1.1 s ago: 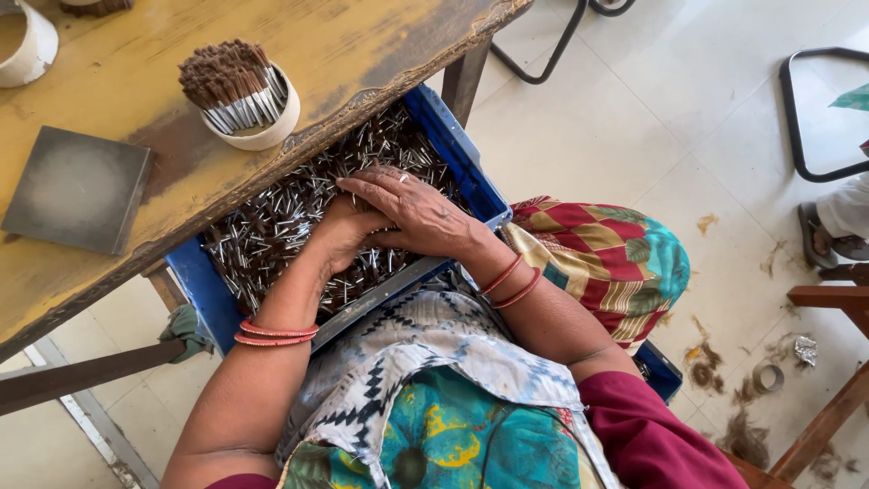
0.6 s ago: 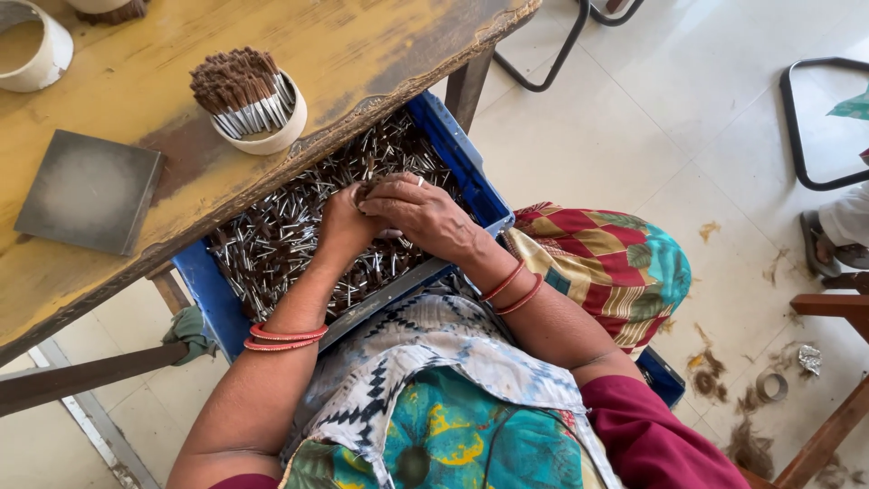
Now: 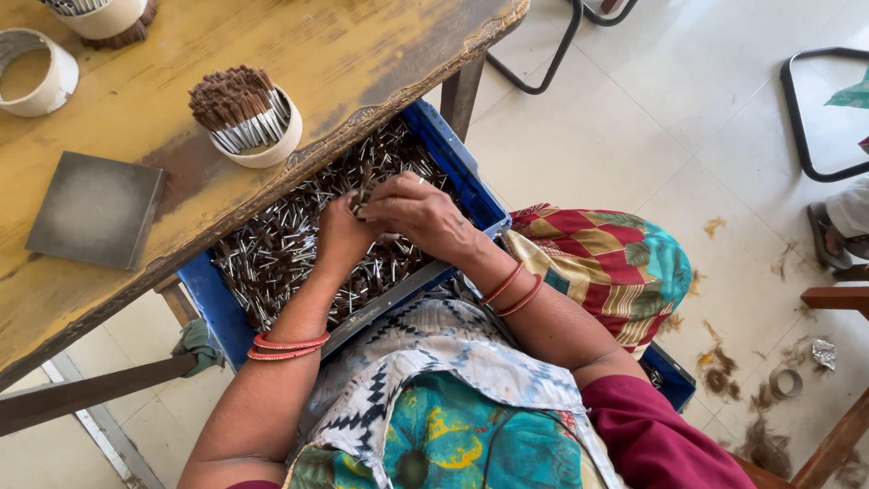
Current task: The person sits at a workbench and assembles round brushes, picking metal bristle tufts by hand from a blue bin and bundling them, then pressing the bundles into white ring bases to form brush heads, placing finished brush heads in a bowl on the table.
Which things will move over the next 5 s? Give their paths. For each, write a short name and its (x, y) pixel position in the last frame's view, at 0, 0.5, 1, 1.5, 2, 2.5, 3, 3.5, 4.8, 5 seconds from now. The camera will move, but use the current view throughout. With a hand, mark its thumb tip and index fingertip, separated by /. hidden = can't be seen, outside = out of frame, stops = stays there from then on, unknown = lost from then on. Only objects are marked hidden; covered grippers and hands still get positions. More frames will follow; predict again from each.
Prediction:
bundle of brown bristle tufts with metal ferrules: (360, 204) (358, 197) (370, 208) (368, 201) (360, 196) (382, 210) (366, 195) (380, 211) (370, 194) (362, 197)
left hand: (390, 215)/(381, 211) (371, 187)/(371, 182) (390, 200)/(395, 186) (394, 210)/(381, 192) (377, 189)/(374, 171) (402, 220)/(372, 147) (393, 201)/(384, 172) (399, 216)/(360, 144) (387, 204)/(375, 172) (373, 186)/(375, 170)
right hand: (381, 226)/(365, 211) (384, 228)/(377, 211) (413, 173)/(403, 180) (381, 210)/(374, 194) (395, 195)/(399, 181) (387, 204)/(386, 190) (409, 172)/(407, 158) (383, 206)/(376, 190) (375, 231)/(369, 218) (395, 198)/(400, 184)

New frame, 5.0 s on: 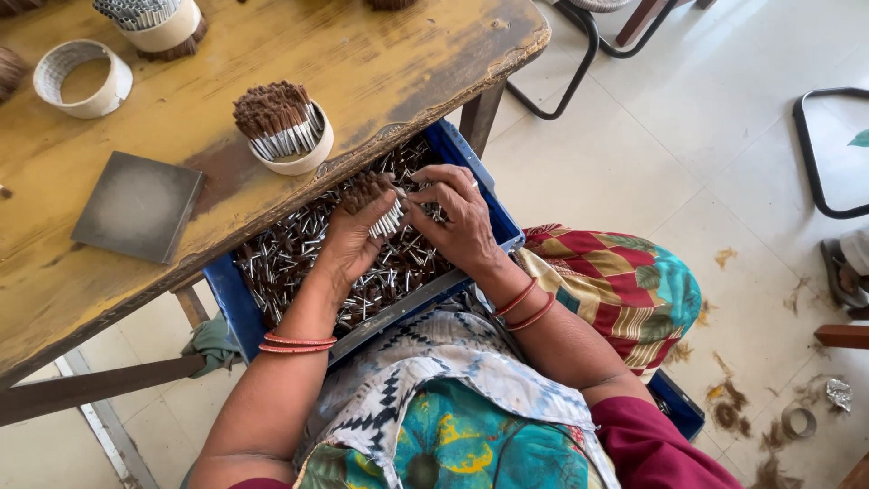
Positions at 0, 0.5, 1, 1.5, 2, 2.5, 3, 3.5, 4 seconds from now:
bundle of brown bristle tufts with metal ferrules: (376, 206) (386, 219) (381, 220) (385, 212) (391, 219) (415, 211) (307, 120) (230, 119) (232, 116)
left hand: (388, 196)/(390, 181) (415, 235)/(418, 203) (415, 231)/(417, 203) (412, 220)/(409, 194) (422, 238)/(416, 205) (417, 282)/(378, 159) (301, 177)/(161, 66) (277, 157)/(138, 51) (294, 180)/(139, 55)
right hand: (410, 208)/(416, 195) (392, 257)/(369, 198) (391, 252)/(364, 199) (393, 259)/(387, 176) (387, 276)/(375, 183) (409, 181)/(402, 190) (271, 103)/(299, 105) (230, 140)/(232, 121) (226, 165)/(173, 45)

